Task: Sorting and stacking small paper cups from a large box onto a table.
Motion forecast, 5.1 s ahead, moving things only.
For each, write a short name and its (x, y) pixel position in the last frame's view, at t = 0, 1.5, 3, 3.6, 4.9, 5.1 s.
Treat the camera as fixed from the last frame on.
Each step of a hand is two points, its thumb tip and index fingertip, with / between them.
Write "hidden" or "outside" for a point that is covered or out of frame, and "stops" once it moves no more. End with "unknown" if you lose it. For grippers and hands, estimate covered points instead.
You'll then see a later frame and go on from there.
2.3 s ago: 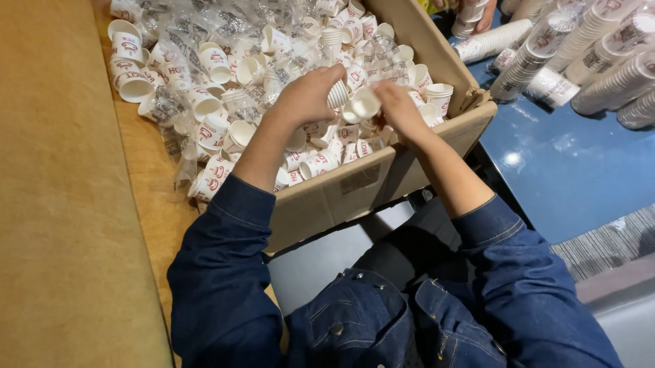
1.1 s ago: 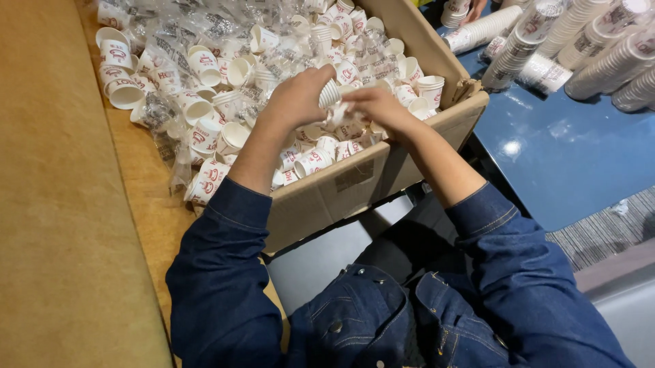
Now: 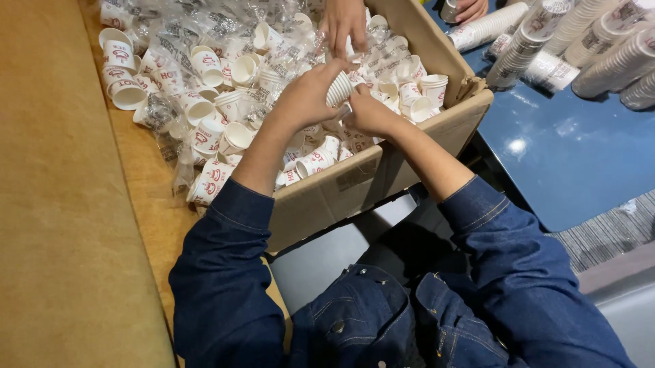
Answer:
tall stack of white paper cups: (337, 90) (343, 100) (344, 76) (345, 90) (368, 66) (366, 64)
left hand: (334, 109)/(344, 66) (334, 127)/(350, 76) (342, 108)/(352, 41) (345, 123)/(353, 51) (310, 77)/(305, 18) (359, 118)/(347, 37)
right hand: (348, 125)/(350, 105) (363, 108)/(355, 89) (352, 140)/(334, 132) (364, 78)/(363, 88) (341, 97)/(392, 38) (351, 81)/(389, 42)

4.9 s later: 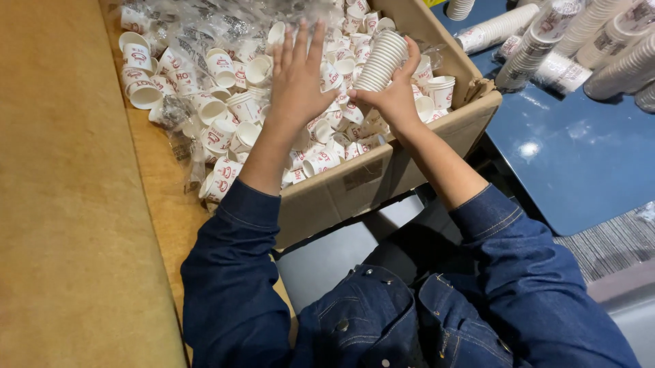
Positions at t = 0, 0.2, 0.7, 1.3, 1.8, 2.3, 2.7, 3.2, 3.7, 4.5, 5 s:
tall stack of white paper cups: (380, 63) (378, 61) (349, 74) (354, 82) (344, 93) (401, 54) (410, 49) (420, 48) (421, 53) (485, 81) (474, 130)
clear plastic sleeve: hidden hidden hidden hidden hidden (353, 95) (356, 91) (366, 91) (360, 91) (409, 134) (421, 181)
left hand: (321, 74)/(317, 15) (370, 116)/(359, 34) (346, 105)/(353, 33) (344, 119)/(364, 47) (355, 73)/(357, 46) (347, 71)/(345, 56) (329, 97)/(333, 98) (361, 97)/(359, 84) (353, 67)/(348, 83) (418, 157)/(423, 74) (452, 189)/(465, 136)
right hand: (351, 95)/(404, 35) (362, 78)/(402, 39) (371, 114)/(365, 109) (385, 54)/(377, 62) (350, 106)/(373, 49) (369, 77)/(437, 28) (376, 72)/(452, 22) (380, 74)/(468, 42) (382, 86)/(475, 42) (439, 123)/(562, 61) (467, 154)/(521, 112)

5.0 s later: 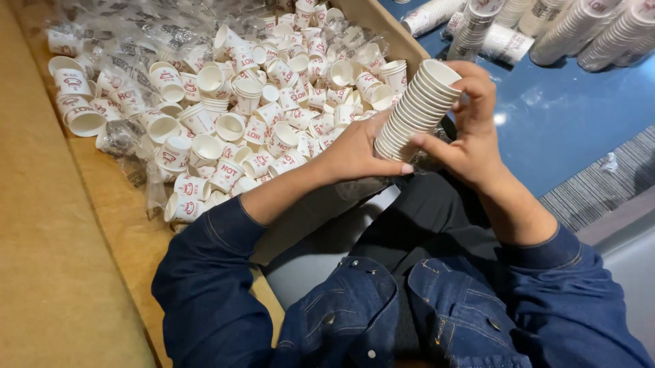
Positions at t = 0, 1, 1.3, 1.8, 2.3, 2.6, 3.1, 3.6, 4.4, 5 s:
tall stack of white paper cups: (416, 112) (410, 145) (404, 149) (410, 156) (402, 159) (393, 164) (414, 177) (382, 193) (397, 145) (416, 147)
clear plastic sleeve: (377, 169) (398, 159) (394, 162) (403, 168) (398, 164) (391, 167) (415, 169) (383, 186) (402, 136) (416, 145)
left hand: (406, 172)/(412, 119) (411, 181)/(424, 127) (407, 163)/(413, 106) (404, 145)/(411, 103) (397, 132)/(394, 138) (397, 136)/(406, 141) (410, 192)/(424, 146) (411, 176)/(421, 142) (408, 173)/(402, 114) (403, 164)/(410, 150)
right hand: (413, 137)/(452, 89) (435, 157)/(429, 142) (424, 164)/(416, 152) (426, 149)/(428, 143) (405, 186)/(398, 162) (401, 177)/(400, 170) (436, 135)/(446, 124) (405, 185)/(402, 163) (403, 168)/(412, 135) (411, 170)/(419, 146)

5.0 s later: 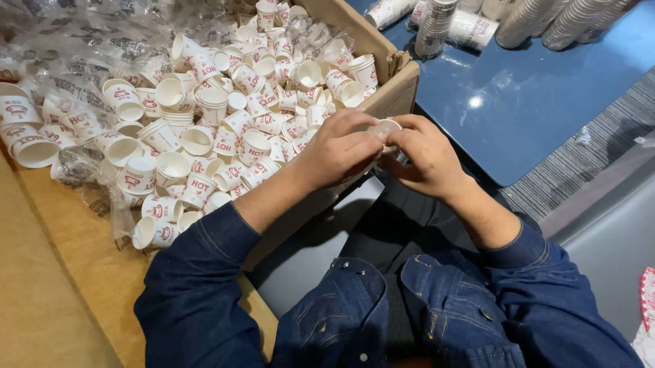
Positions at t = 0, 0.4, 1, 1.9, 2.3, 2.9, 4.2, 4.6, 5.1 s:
tall stack of white paper cups: (385, 138) (383, 142) (382, 149) (516, 77) (583, 14) outside outside outside hidden
clear plastic sleeve: (385, 136) (383, 141) (382, 149) (512, 81) (582, 16) outside outside outside hidden
left hand: (374, 156)/(379, 142) (378, 152)/(378, 140) (384, 164)/(380, 154) (466, 103)/(483, 64) (524, 79)/(541, 37) (581, 27)/outside (526, 8)/outside (303, 71)/(305, 71) (257, 97)/(263, 93)
right hand: (382, 162)/(387, 137) (379, 158)/(395, 135) (380, 165)/(402, 129) (477, 104)/(508, 78) (538, 49)/(582, 25) (554, 35)/outside (522, 2)/outside (311, 76)/(291, 52) (314, 128)/(305, 113)

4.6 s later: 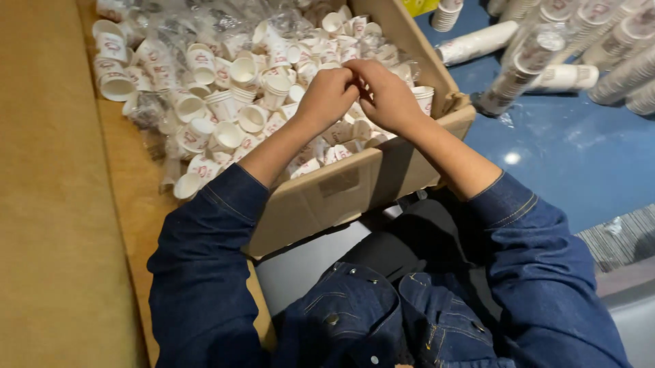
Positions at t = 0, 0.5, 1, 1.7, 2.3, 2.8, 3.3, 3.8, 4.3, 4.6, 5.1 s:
short stack of white paper cups: hidden hidden hidden (315, 62) (308, 62) (324, 78) (321, 84) (322, 85) (324, 82) (326, 76) (323, 75)
white paper cup with red print: hidden hidden hidden hidden hidden hidden hidden (344, 66) (333, 79) hidden hidden
left hand: (355, 85)/(356, 84) (302, 96)/(309, 93) (315, 102)/(312, 96) (325, 83)/(311, 55) (314, 77)/(304, 47) (332, 97)/(323, 64) (325, 105)/(323, 64) (322, 102)/(323, 66) (317, 102)/(330, 50) (332, 94)/(335, 50) (330, 94)/(326, 33)
right hand: (361, 91)/(348, 65) (348, 137)/(342, 120) (345, 137)/(327, 107) (339, 88)/(324, 53) (341, 100)/(331, 100) (347, 117)/(342, 114) (354, 133)/(346, 114) (347, 92)/(348, 68) (344, 110)/(328, 89) (352, 93)/(331, 74) (333, 77)/(323, 55)

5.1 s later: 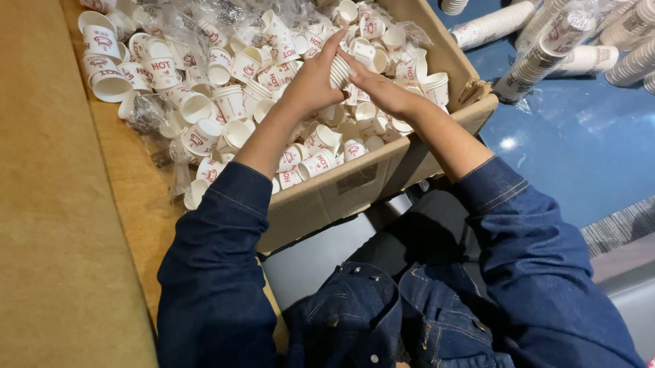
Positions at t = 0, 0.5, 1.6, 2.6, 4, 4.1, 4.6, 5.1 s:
short stack of white paper cups: (339, 72) (319, 58) (344, 69) (344, 72) (348, 67) (351, 66) (349, 66) (364, 78)
white paper cup with red print: hidden hidden hidden hidden (387, 29) (373, 38) hidden hidden
left hand: (346, 91)/(343, 28) (314, 76)/(313, 38) (335, 90)/(348, 47) (334, 94)/(352, 50) (340, 93)/(353, 40) (342, 93)/(355, 34) (341, 94)/(356, 39) (350, 107)/(376, 36)
right hand: (350, 73)/(339, 51) (334, 116)/(322, 112) (405, 69)/(406, 55) (381, 104)/(386, 73) (386, 38)/(385, 44) (387, 36)/(381, 44) (390, 96)/(397, 92) (381, 61)/(366, 64)

